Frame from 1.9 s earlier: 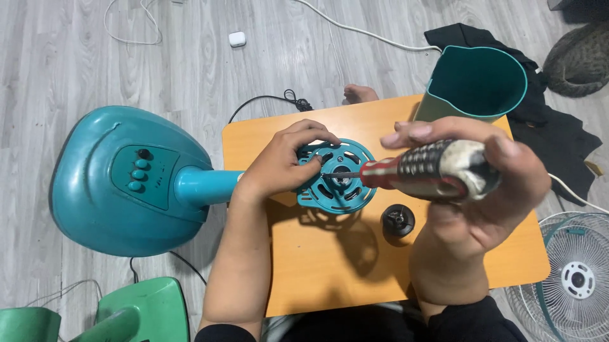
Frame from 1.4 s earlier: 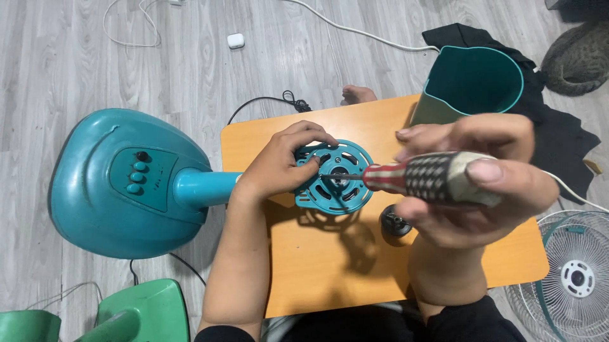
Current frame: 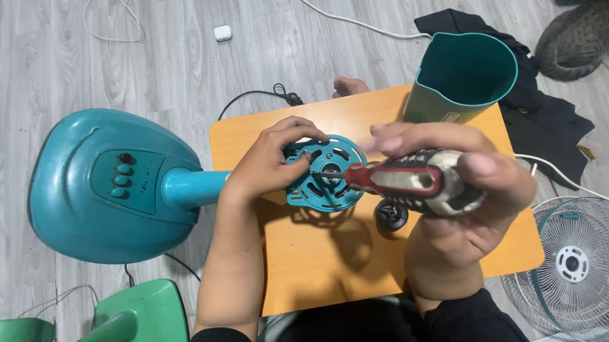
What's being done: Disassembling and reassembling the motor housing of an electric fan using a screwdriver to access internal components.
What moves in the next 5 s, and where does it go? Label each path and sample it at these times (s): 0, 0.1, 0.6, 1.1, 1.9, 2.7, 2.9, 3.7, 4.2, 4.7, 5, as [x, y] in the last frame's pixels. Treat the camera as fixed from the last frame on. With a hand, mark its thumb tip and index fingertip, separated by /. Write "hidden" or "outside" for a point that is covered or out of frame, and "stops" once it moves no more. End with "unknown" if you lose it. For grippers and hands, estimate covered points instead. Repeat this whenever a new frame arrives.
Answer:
stars-and-stripes screwdriver: [402, 179] [401, 186] [410, 175] [399, 184] [390, 179] [397, 165] [406, 166] [539, 209] [523, 214] [565, 189] [514, 134]
small metal screw: hidden hidden hidden hidden hidden hidden hidden hidden hidden [385, 192] [334, 171]
left hand: [304, 161]/[322, 142] [305, 160]/[323, 142] [306, 160]/[324, 141] [305, 160]/[324, 142] [306, 159]/[323, 142] [308, 159]/[324, 143] [308, 159]/[324, 143] [304, 147]/[317, 133] [297, 149]/[326, 142] [308, 153]/[325, 137] [303, 181]/[317, 144]
right hand: [423, 210]/[473, 159] [393, 229]/[470, 180] [401, 232]/[471, 152] [423, 223]/[457, 180] [409, 219]/[441, 179] [363, 199]/[440, 152] [375, 201]/[472, 144] [568, 202]/outside [529, 212]/outside [561, 160]/outside outside

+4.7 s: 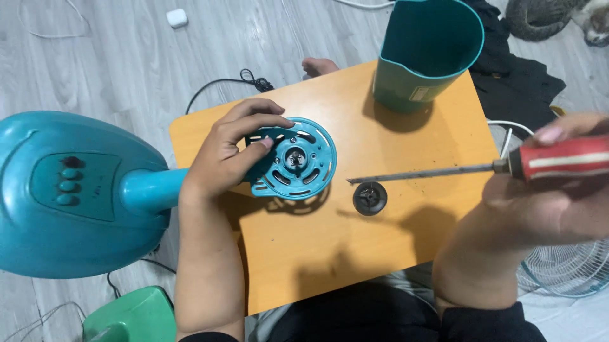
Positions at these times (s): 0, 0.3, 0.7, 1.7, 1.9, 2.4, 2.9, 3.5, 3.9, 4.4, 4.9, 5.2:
stars-and-stripes screwdriver: [528, 163] [473, 110] [445, 75] [444, 79] [452, 98] [433, 109] [449, 78] [458, 98] [428, 134] [375, 181] [379, 211] [346, 146]
small metal screw: [352, 181] [292, 165] [263, 154] [262, 152] [258, 143] [251, 130] [249, 135] [302, 184] [295, 182] [286, 196] [294, 198] [303, 202]
left hand: [270, 145]/[287, 127] [268, 175]/[278, 135] [271, 179]/[272, 144] [270, 160]/[269, 146] [268, 153]/[268, 140] [259, 132]/[263, 129] [262, 140]/[270, 126] [291, 197]/[298, 134] [290, 196]/[300, 134] [290, 196]/[300, 137] [290, 194]/[299, 136] [292, 195]/[302, 132]
right hand: [524, 133]/[586, 138] [583, 99]/[600, 64] [530, 79]/[564, 40] [505, 121]/[584, 96] [503, 124]/[592, 103] [439, 158]/[492, 69] [437, 126]/[526, 41] [432, 148]/[552, 54] [402, 179]/[527, 88] [408, 214]/[461, 149] [395, 248]/[447, 230] [283, 181]/[356, 104]

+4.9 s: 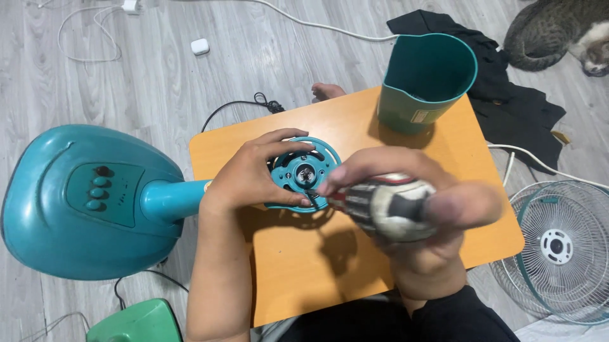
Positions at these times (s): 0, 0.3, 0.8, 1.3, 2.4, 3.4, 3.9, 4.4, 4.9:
stars-and-stripes screwdriver: [381, 204] [354, 151] [328, 142] [347, 131] [378, 163] [375, 183] [387, 173] [398, 163] [426, 173]
small metal screw: [310, 193] [317, 197] [329, 203] hidden hidden hidden [338, 196] [332, 192] [345, 186]
right hand: [395, 235]/[436, 218] [299, 182]/[362, 116] [360, 168]/[344, 139] [319, 148]/[320, 70] [342, 193]/[348, 131] [328, 228]/[348, 163] [394, 198]/[374, 141] [363, 196]/[420, 121] [428, 240]/[472, 153]

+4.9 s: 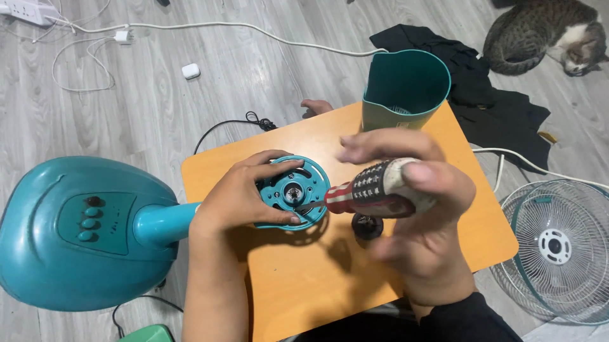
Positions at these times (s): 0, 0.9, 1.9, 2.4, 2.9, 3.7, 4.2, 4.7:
stars-and-stripes screwdriver: [369, 193] [363, 179] [360, 209] [342, 212] [283, 237] [311, 214] [315, 195] [304, 188]
left hand: [292, 225]/[301, 166] [290, 217]/[297, 166] [290, 202]/[295, 166] [293, 206]/[297, 167] [274, 202]/[281, 174] [289, 200]/[296, 165] [285, 199]/[295, 166] [281, 198]/[290, 168]
right hand: [378, 255]/[404, 174] [369, 204]/[395, 139] [321, 224]/[371, 216] [318, 255]/[350, 213] [275, 257]/[247, 228] [291, 273]/[285, 250] [282, 269]/[278, 221] [269, 249]/[262, 213]

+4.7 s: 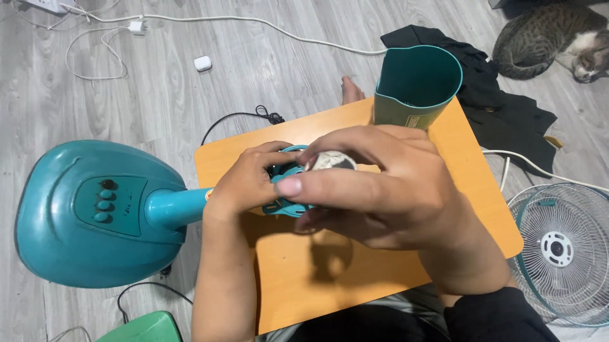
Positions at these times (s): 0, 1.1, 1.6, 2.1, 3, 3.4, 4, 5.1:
stars-and-stripes screwdriver: [329, 167] [345, 173] [340, 187] [351, 204] [497, 156] [450, 181] [434, 182] [445, 125]
left hand: [293, 187]/[303, 158] [303, 192]/[308, 158] [303, 190]/[308, 157] [307, 188]/[307, 156] [304, 198]/[309, 156] [300, 192]/[305, 152] [300, 191]/[303, 155] [286, 191]/[304, 151]
right hand: [291, 227]/[290, 189] [317, 208]/[340, 144] [303, 213]/[325, 172] [357, 247]/[349, 199] [572, 163]/[545, 102] [473, 172]/[480, 150] [447, 177]/[459, 152] [537, 129]/[499, 86]

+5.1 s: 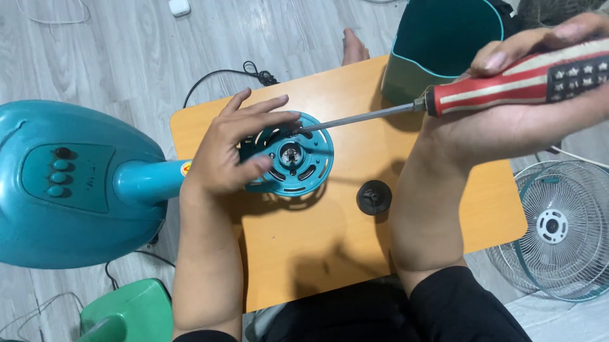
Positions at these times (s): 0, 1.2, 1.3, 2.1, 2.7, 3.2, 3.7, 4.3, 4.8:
stars-and-stripes screwdriver: [476, 93] [467, 88] [469, 90] [461, 104] [461, 85] [458, 58] [454, 60] [481, 90] [474, 98]
small metal screw: [296, 131] [281, 123] [281, 123] [275, 124] [270, 124] [283, 128] [286, 130] [319, 156] [319, 152]
left hand: [272, 169]/[296, 120] [282, 131]/[286, 124] [282, 129]/[286, 123] [276, 130]/[285, 123] [273, 129]/[279, 124] [280, 134]/[287, 122] [288, 143]/[286, 125] [287, 136]/[291, 121] [287, 135]/[292, 121]
right hand: [606, 105]/[562, 42] [598, 102]/[539, 35] [597, 109]/[547, 40] [587, 159]/[501, 47] [496, 114]/[577, 35] [489, 123]/[562, 57] [517, 97]/[568, 41] [496, 107]/[580, 43] [467, 129]/[581, 79]

